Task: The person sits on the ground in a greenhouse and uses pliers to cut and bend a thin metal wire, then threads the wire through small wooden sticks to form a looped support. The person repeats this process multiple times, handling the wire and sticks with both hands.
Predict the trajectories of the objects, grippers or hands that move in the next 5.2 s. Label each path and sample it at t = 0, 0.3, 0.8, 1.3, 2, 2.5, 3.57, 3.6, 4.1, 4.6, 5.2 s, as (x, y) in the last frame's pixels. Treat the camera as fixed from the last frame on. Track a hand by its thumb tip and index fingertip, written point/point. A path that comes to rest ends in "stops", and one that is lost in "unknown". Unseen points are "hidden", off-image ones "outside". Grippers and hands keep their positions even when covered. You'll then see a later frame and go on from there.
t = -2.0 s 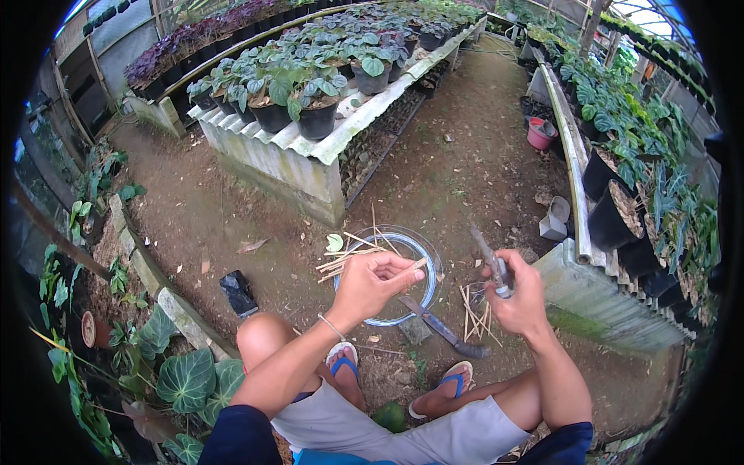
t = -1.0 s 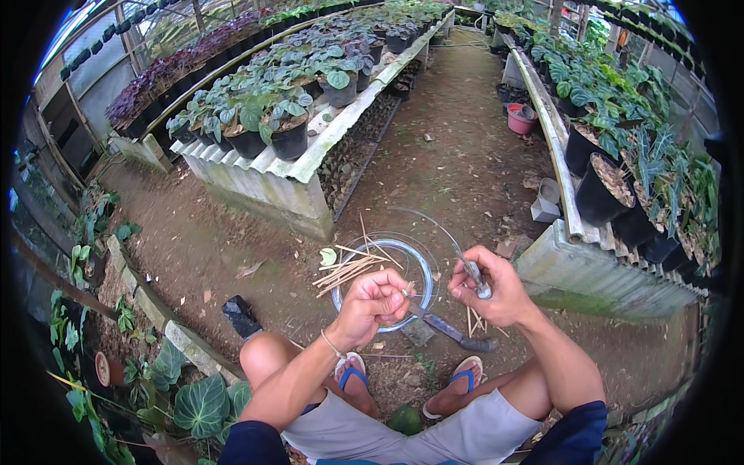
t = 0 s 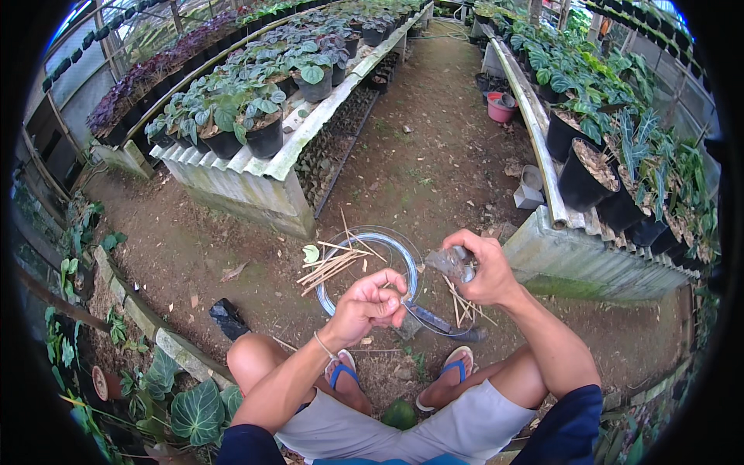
grey metal pliers: (451, 264) (450, 282) (450, 282) (449, 281) (464, 231) (421, 285) (430, 273) (429, 273) (426, 272) (427, 274) (419, 302)
small wooden stick: (398, 303) (403, 309) (396, 319) (401, 311) (382, 310) (368, 308) (393, 288) (394, 288) (395, 287) (397, 289) (384, 315)
thin wire piece with looped shape: (448, 330) (441, 332) (417, 299) (424, 310) (416, 235) (378, 222) (376, 249) (376, 249) (378, 248) (378, 249) (414, 259)
left hand: (398, 298)/(403, 290) (399, 301)/(407, 296) (401, 295)/(408, 298) (407, 301)/(410, 308) (380, 288)/(373, 293) (339, 252)/(347, 257) (393, 282)/(392, 289) (393, 282)/(392, 289) (391, 279)/(393, 287) (389, 283)/(391, 293) (397, 301)/(389, 311)
right hand: (455, 272)/(445, 250) (446, 289)/(435, 266) (444, 295)/(435, 268) (444, 291)/(434, 266) (442, 269)/(451, 248) (436, 304)/(434, 268) (405, 289)/(414, 275) (406, 290)/(415, 275) (410, 291)/(417, 274) (409, 294)/(413, 275) (426, 313)/(412, 285)

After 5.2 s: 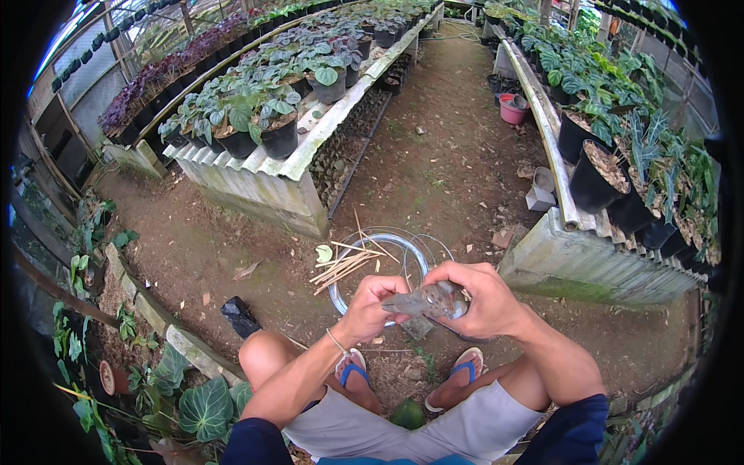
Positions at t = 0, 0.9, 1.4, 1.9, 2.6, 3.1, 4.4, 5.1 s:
grey metal pliers: (432, 301) (428, 334) (423, 339) (446, 288) (464, 260) (450, 282) (429, 308) (429, 303)
small wooden stick: (397, 314) (379, 346) (382, 346) (396, 325) (420, 288) (370, 291) (376, 263) (375, 270)
thin wire piece with looped shape: (428, 258) (445, 344) (448, 351) (454, 331) (447, 322) (385, 275) (418, 277) (417, 288)
left hand: (411, 300)/(402, 310) (420, 304)/(429, 308) (421, 311)/(431, 309) (429, 303)/(435, 291) (416, 286)/(419, 282) (361, 252)/(361, 246) (377, 264)/(373, 259) (373, 264)/(374, 257)
right hand: (438, 311)/(426, 284) (443, 332)/(416, 309) (445, 333)/(415, 312) (448, 307)/(436, 275) (453, 287)/(451, 251) (456, 305)/(449, 279) (422, 336)/(419, 331) (427, 332)/(431, 324)

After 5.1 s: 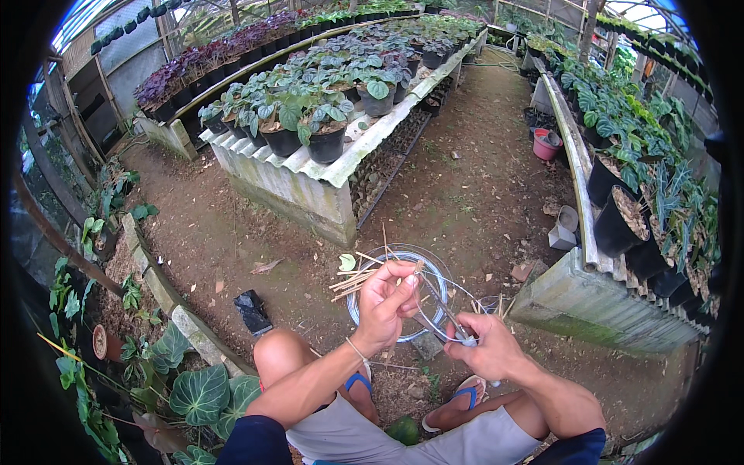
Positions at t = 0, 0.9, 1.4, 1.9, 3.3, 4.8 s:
grey metal pliers: (455, 323) (448, 322) (449, 325) (435, 317) (434, 320) (428, 320)
small wooden stick: (412, 286) (403, 312) (402, 313) (401, 312) (403, 314) (405, 319)
thin wire piece with looped shape: (448, 308) (434, 325) (439, 321) (431, 315) (434, 325) (419, 329)
left hand: (411, 280)/(412, 273) (400, 274)/(408, 270) (400, 273)/(407, 269) (390, 267)/(398, 265) (398, 272)/(395, 278) (395, 273)/(391, 282)
right hand: (449, 351)/(453, 343) (461, 341)/(463, 322) (451, 349)/(451, 335) (439, 341)/(445, 314) (436, 345)/(442, 324) (427, 345)/(432, 323)

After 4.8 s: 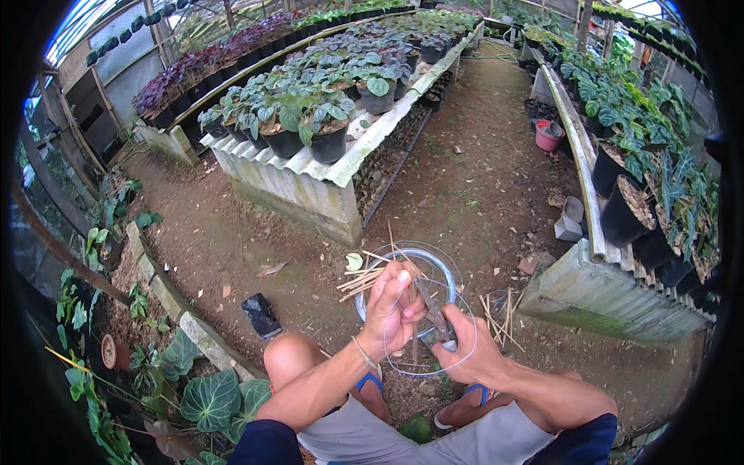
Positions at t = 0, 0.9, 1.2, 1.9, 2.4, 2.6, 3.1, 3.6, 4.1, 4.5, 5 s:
grey metal pliers: (438, 319) (518, 261) (514, 259) (491, 278) (494, 279) (497, 278) (496, 283) (513, 272) (514, 272) (519, 268) (479, 293)
small wooden stick: (415, 319) (389, 281) (428, 306) (426, 281) (421, 283) (419, 279) (414, 278) (439, 314) (457, 330) (467, 334) (451, 306)
thin wire piece with looped shape: (430, 328) (446, 274) (469, 296) (451, 276) (444, 274) (435, 267) (437, 268) (457, 282) (456, 283) (455, 284) (429, 266)
left hand: (403, 273)/(400, 282) (397, 271)/(396, 261) (421, 278)/(436, 272) (424, 288)/(421, 267) (423, 296)/(419, 267) (415, 290)/(410, 259) (416, 293)/(413, 262) (422, 279)/(429, 278) (429, 285)/(443, 271) (439, 294)/(449, 295) (418, 284)/(429, 280)
right hand: (438, 343)/(442, 321) (487, 275)/(495, 263) (486, 279)/(491, 267) (464, 293)/(474, 283) (468, 286)/(472, 282) (470, 286)/(472, 285) (468, 295)/(470, 289) (481, 286)/(487, 278) (487, 280)/(493, 272) (485, 284)/(492, 273) (451, 315)/(463, 301)

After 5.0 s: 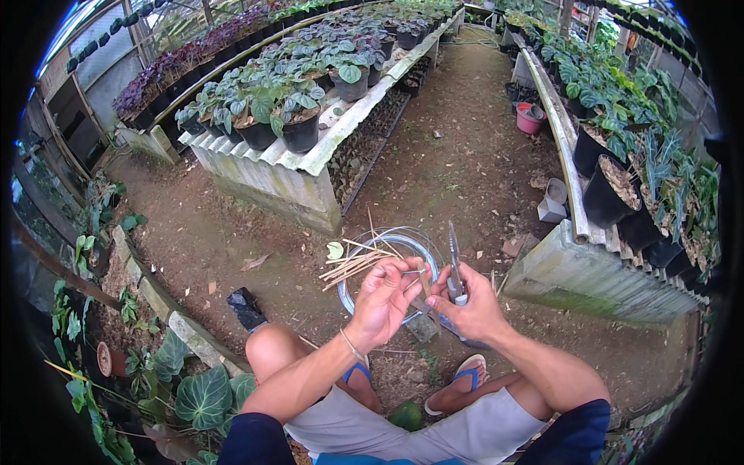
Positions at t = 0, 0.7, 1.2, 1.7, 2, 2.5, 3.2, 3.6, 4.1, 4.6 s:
grey metal pliers: (456, 277) (484, 259) (498, 257) (494, 250) (504, 254) (501, 256) (507, 255) (517, 250) (508, 266) (483, 282)
small wooden stick: (427, 291) (448, 270) (470, 266) (406, 269) (366, 277) (320, 307) hidden hidden hidden hidden
thin wire piece with looped shape: (402, 251) (411, 248) (423, 251) (398, 251) (361, 260) (299, 290) hidden hidden hidden hidden
left hand: (390, 270)/(402, 265) (386, 251)/(403, 249) (378, 251)/(391, 242) (380, 247)/(390, 249) (337, 254)/(343, 257) (277, 283)/(284, 286) (273, 348)/(269, 347) (323, 264)/(321, 256) (341, 312)/(338, 310) (361, 221)/(353, 223)
right hand: (428, 301)/(439, 285) (448, 286)/(455, 270) (461, 278)/(469, 262) (467, 275)/(474, 253) (478, 279)/(480, 254) (481, 285)/(482, 258) (486, 282)/(489, 258) (497, 277)/(500, 252) (497, 286)/(497, 267) (488, 304)/(485, 285)

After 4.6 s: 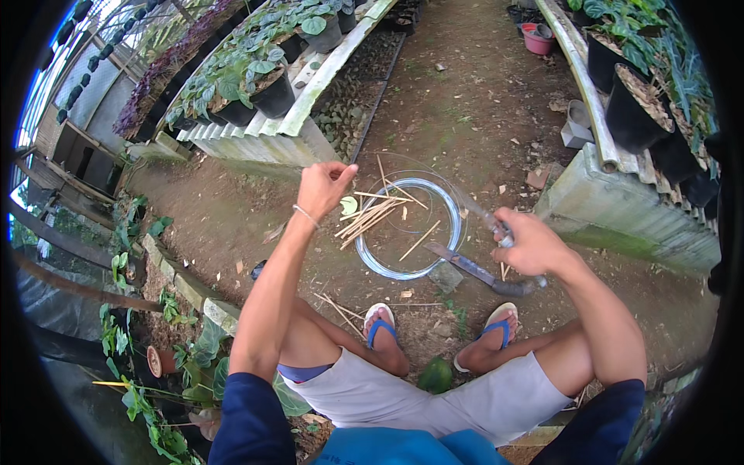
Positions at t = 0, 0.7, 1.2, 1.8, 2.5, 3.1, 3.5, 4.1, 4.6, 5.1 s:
grey metal pliers: (494, 226) (482, 192) (517, 169) (513, 177) (481, 210) (472, 221) (478, 215) (496, 207) stops
long thin wire strand: (401, 160) (432, 195) (411, 182) (425, 209) (410, 187) (427, 217) (427, 213) (405, 218) (405, 212) (406, 212)
left hand: (351, 172)/(345, 176) (388, 251)/(410, 224) (318, 209)/(331, 206) (374, 237)/(390, 222) (400, 207)/(410, 204) (415, 226)/(426, 227) (410, 221)/(425, 222) (403, 221)/(409, 212) stops
right hand: (501, 252)/(498, 228) (466, 210)/(464, 190) (497, 185)/(506, 180) (499, 195)/(507, 189) (471, 231)/(463, 223) (468, 238)/(455, 233) (473, 231)/(464, 230) (490, 214)/(482, 220) stops

